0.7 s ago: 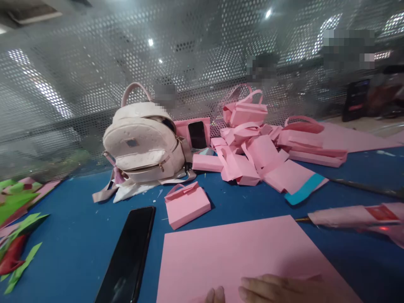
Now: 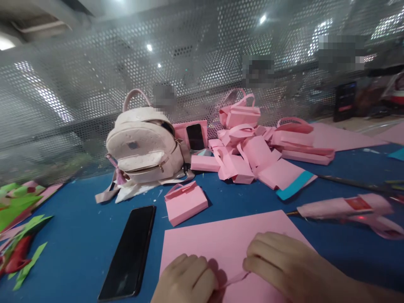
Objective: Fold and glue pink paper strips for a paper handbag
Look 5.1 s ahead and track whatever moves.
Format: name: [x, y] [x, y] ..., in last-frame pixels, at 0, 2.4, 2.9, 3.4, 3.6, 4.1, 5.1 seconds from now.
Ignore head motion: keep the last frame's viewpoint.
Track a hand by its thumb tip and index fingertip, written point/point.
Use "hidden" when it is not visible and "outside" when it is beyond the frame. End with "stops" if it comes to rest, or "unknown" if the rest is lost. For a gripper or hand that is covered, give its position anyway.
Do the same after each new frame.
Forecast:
folded pink paper strip: [243, 274] hidden [254, 293] [250, 302] outside [253, 300] outside

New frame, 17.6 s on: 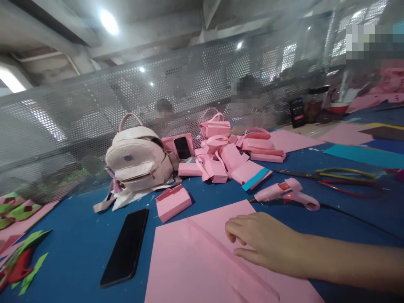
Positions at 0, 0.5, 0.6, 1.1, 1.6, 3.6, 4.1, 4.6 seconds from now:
folded pink paper strip: [229, 263] [232, 263] [239, 269] [232, 261] [221, 258] [240, 233] [240, 234] [222, 250]
right hand: [240, 252]/[236, 245] [229, 265]/[235, 263] [225, 262]/[231, 262] [249, 267]/[252, 271] [220, 259]/[224, 265] [216, 245]/[221, 248] [214, 249]/[222, 249] [225, 275]/[232, 276]

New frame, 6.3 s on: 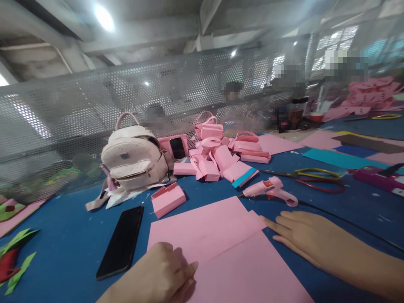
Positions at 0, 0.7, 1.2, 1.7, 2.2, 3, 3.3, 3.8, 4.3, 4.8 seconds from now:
folded pink paper strip: [213, 246] [229, 243] [220, 243] [237, 268] [217, 249] [214, 243] [210, 238] [209, 238] [207, 233] [206, 234]
left hand: [194, 272]/[190, 279] [225, 258]/[224, 247] [223, 248]/[214, 251] [217, 236]/[219, 236] [207, 224]/[202, 239] [205, 226]/[194, 246] [200, 217]/[197, 232] [200, 221]/[192, 236] [198, 216]/[194, 231] [197, 220]/[192, 232]
right hand: [277, 228]/[263, 223] [252, 241]/[247, 247] [232, 230]/[237, 227] [214, 244]/[207, 225] [200, 226]/[210, 230] [202, 228]/[208, 237] [199, 223]/[212, 226] [199, 226]/[214, 227] [199, 220]/[211, 223] [200, 223]/[214, 222]

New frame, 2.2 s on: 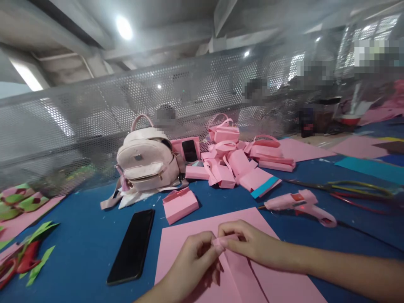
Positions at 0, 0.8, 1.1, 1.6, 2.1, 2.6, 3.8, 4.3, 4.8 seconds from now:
folded pink paper strip: [239, 273] [234, 265] [229, 258] [228, 258] [225, 252] [225, 253] [204, 230] [209, 244] [219, 269]
left hand: [226, 241]/[220, 258] [223, 243]/[211, 265] [218, 232]/[213, 249] [219, 236]/[208, 253] [215, 230]/[211, 247] [215, 235]/[208, 248] [183, 221]/[177, 222] [180, 216]/[176, 214] [224, 269]/[207, 239]
right hand: [217, 242]/[229, 249] [220, 245]/[227, 256] [216, 239]/[230, 243] [217, 242]/[234, 244] [217, 235]/[230, 239] [217, 239]/[234, 239] [223, 230]/[231, 233] [229, 272]/[233, 263] outside/[223, 274]

